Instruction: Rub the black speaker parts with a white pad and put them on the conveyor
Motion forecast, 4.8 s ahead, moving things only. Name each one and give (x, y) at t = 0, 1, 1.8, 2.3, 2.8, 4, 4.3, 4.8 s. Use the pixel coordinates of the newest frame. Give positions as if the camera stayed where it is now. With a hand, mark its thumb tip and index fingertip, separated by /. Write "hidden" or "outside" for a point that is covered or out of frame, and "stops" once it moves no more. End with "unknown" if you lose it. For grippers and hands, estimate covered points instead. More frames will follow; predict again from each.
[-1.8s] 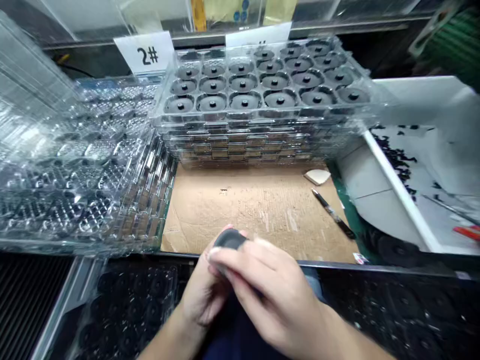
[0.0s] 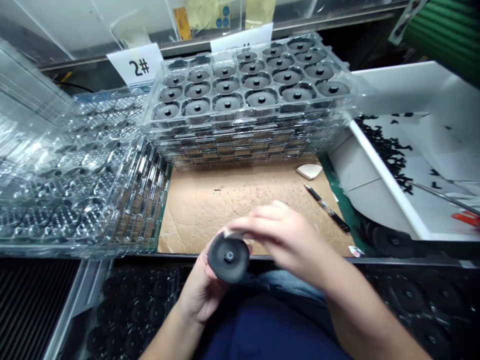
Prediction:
black speaker part: (229, 257) hidden (222, 262) (230, 276) hidden (183, 252) (193, 254) (209, 302)
white wedge pad: (232, 234) (213, 261) (251, 257) (234, 253) (189, 260) (160, 264) (246, 246) (248, 291)
right hand: (247, 233)/(227, 234) (239, 269)/(216, 258) (256, 255)/(245, 253) (238, 259)/(218, 262) (216, 271)/(196, 272) (181, 274)/(162, 263) (246, 245)/(238, 234) (248, 296)/(233, 272)

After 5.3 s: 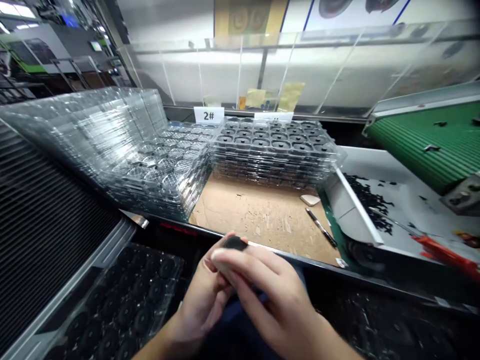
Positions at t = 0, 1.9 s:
white wedge pad: (217, 257) (222, 164)
right hand: (239, 268)/(220, 255) (231, 161)/(222, 166)

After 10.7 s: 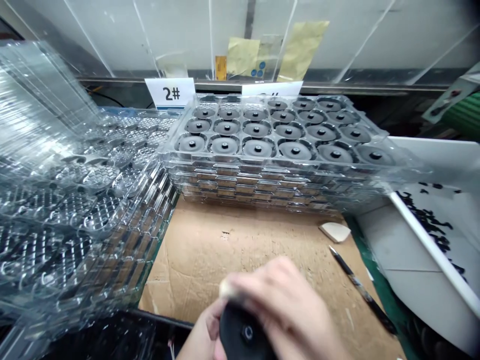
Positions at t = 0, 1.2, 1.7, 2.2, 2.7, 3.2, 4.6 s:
black speaker part: (247, 333) (238, 343) outside outside (251, 339) (248, 321) outside
white wedge pad: (229, 290) (238, 309) (276, 344) (292, 301) (297, 325) (228, 353) outside
left hand: (233, 307)/(252, 293) (243, 336)/(241, 294) outside/(263, 318) outside/(276, 332) (238, 353)/(246, 294) outside/(247, 301) outside/(259, 318)
right hand: (261, 291)/(240, 274) (254, 336)/(230, 316) outside (297, 299)/(278, 288) (298, 324)/(284, 304) outside/(237, 354) outside

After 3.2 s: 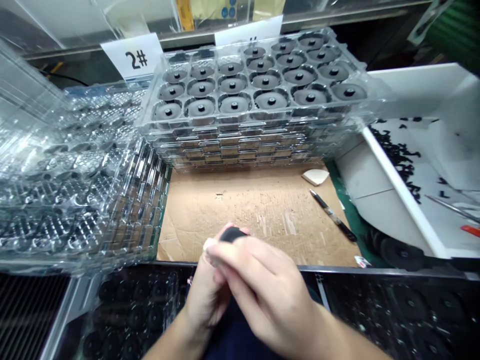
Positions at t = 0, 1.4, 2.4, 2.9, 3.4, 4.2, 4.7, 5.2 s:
black speaker part: (231, 239) (235, 280) (234, 275) (234, 272) (223, 270) (225, 249) (217, 245) (221, 264)
white wedge pad: (211, 250) (219, 261) (227, 247) (232, 244) (195, 251) (265, 233) (208, 244) (206, 253)
left hand: (226, 267)/(232, 230) (226, 266)/(241, 238) unknown
right hand: (239, 268)/(217, 249) (241, 260)/(218, 266) (235, 255)/(219, 255) (239, 248)/(219, 247) (226, 249)/(205, 249) (268, 233)/(257, 223) (228, 252)/(210, 236) (226, 250)/(205, 262)

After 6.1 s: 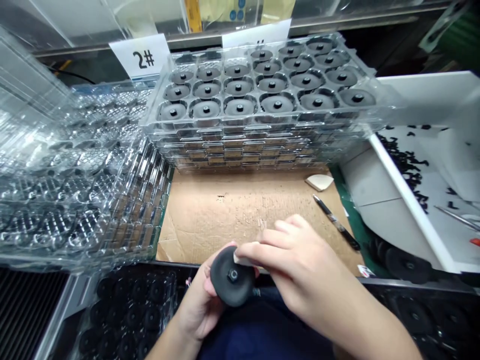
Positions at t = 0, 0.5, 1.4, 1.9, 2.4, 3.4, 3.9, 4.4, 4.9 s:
black speaker part: (233, 276) (231, 298) (219, 259) (241, 325) (232, 305) (217, 275) (220, 253) (236, 256) (240, 268)
white wedge pad: (241, 258) (205, 267) (221, 285) (262, 331) hidden (266, 290) (223, 273) (243, 235) (225, 236)
left hand: (217, 279)/(238, 247) (218, 273)/(235, 257) (219, 272)/(218, 237) outside/(227, 276) unknown
right hand: (245, 258)/(226, 263) (240, 267)/(217, 273) (222, 281)/(201, 278) (280, 341)/(247, 320) unknown

